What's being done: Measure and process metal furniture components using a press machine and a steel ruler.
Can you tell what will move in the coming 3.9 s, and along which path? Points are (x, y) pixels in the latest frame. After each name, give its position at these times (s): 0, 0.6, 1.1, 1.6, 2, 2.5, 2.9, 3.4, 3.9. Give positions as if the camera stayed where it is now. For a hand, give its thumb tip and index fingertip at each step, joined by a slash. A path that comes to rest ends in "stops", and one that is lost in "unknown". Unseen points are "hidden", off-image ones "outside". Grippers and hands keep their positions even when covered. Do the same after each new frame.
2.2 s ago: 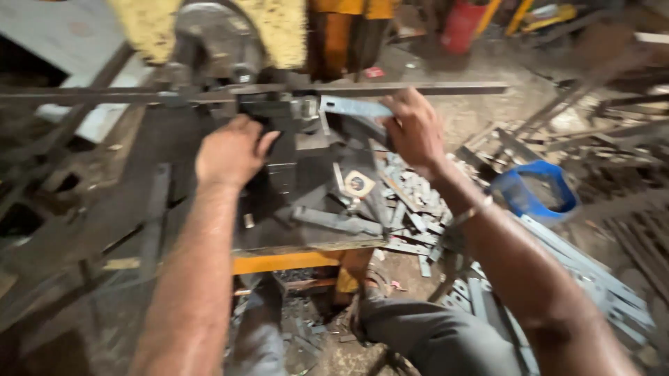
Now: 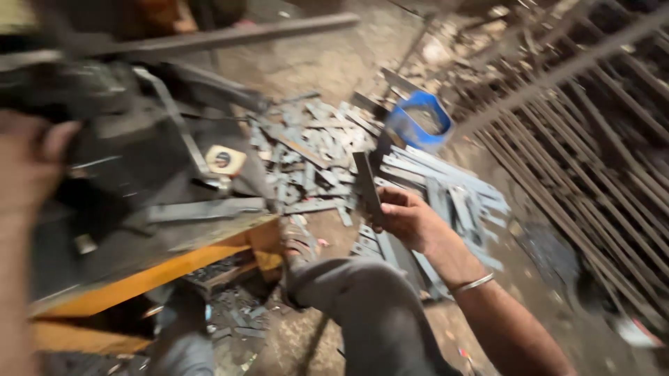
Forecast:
flat steel strip: (367, 188) (135, 63) (98, 66) (68, 65) (60, 70) (58, 70) (55, 71) (66, 79) hidden
right hand: (383, 205)/(374, 197) (176, 76)/(173, 58) (139, 67)/(145, 52) (110, 64)/(114, 47) (105, 66)/(118, 44) (99, 66)/(109, 25) (97, 66)/(101, 28) (95, 71)/(101, 32) (103, 72)/(107, 34)

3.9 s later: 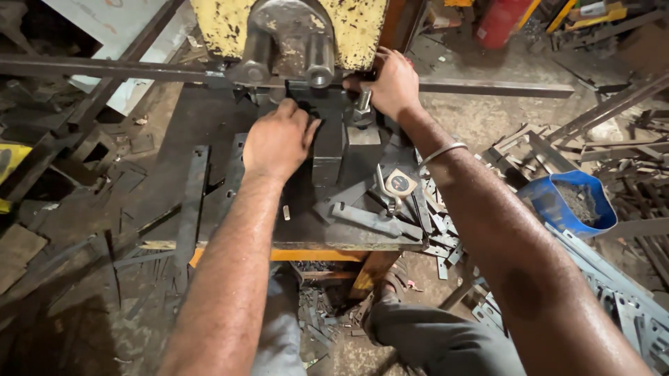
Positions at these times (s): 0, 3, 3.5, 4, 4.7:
flat steel strip: hidden (551, 303) (546, 300) (533, 221) (392, 211)
right hand: (347, 85)/(361, 57) (547, 313)/(562, 318) (560, 307)/(563, 305) (568, 214)/(560, 209) (417, 196)/(412, 186)

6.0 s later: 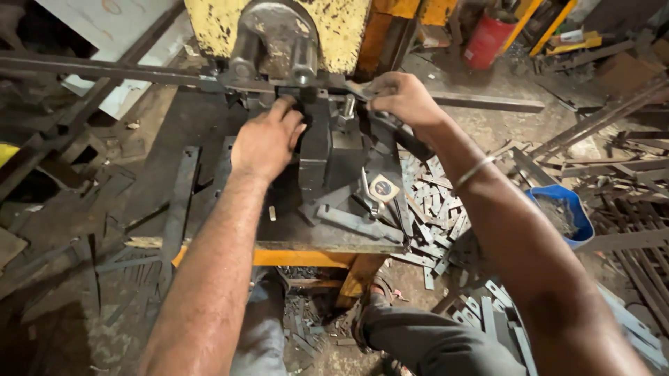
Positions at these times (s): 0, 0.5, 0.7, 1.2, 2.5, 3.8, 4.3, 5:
flat steel strip: (359, 91) (327, 93) (316, 92) (314, 93) (313, 94) (310, 93) hidden hidden
left hand: (303, 129)/(296, 120) (302, 132)/(294, 124) (300, 132)/(293, 124) (300, 131)/(291, 126) (298, 133)/(288, 128) (301, 131)/(285, 129) (295, 139)/(289, 134) (303, 134)/(289, 134)
right hand: (373, 108)/(372, 93) (342, 101)/(341, 87) (335, 96)/(339, 60) (341, 93)/(345, 84) (339, 97)/(340, 90) (329, 94)/(341, 75) stops

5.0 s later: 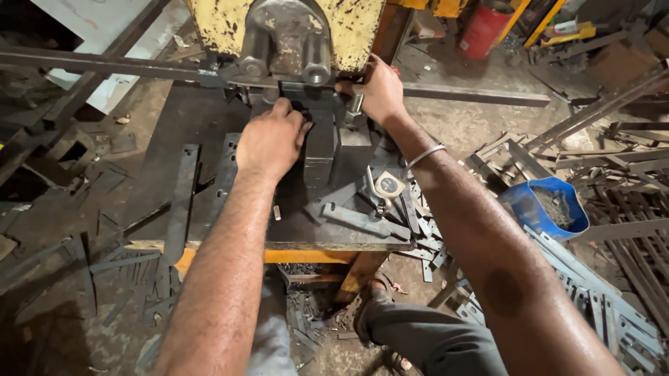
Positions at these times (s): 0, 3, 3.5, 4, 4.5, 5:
flat steel strip: hidden (541, 322) (531, 315) (542, 251) (417, 122) (352, 86)
right hand: (337, 87)/(350, 62) (564, 342)/(570, 341) (539, 337)/(549, 339) (556, 278)/(548, 268) (449, 138)/(438, 133) (375, 87)/(370, 87)

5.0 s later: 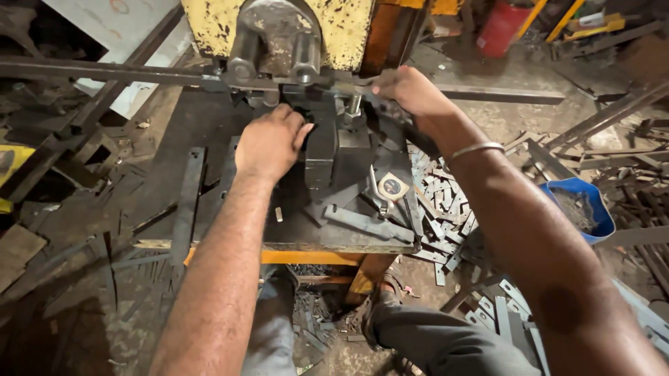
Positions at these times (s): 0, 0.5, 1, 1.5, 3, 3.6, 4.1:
flat steel strip: (352, 90) (323, 92) (319, 90) (321, 90) hidden hidden hidden
left hand: (310, 126)/(296, 126) (310, 129)/(298, 122) (311, 129)/(295, 126) (310, 129)/(294, 127) (301, 140)/(300, 125) (304, 138)/(299, 126) (308, 135)/(298, 124)
right hand: (374, 91)/(370, 90) (349, 93)/(355, 81) (344, 90)/(350, 67) (345, 93)/(350, 75) (341, 92)/(351, 70) (340, 92)/(348, 68) (338, 93)/(341, 76)

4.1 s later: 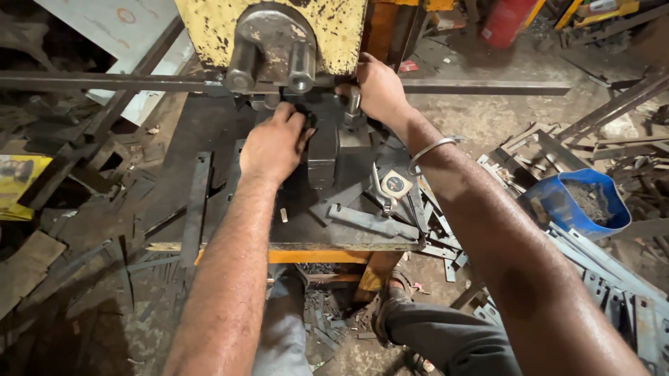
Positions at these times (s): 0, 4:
right hand: (339, 89)/(342, 72) (539, 294)/(534, 290)

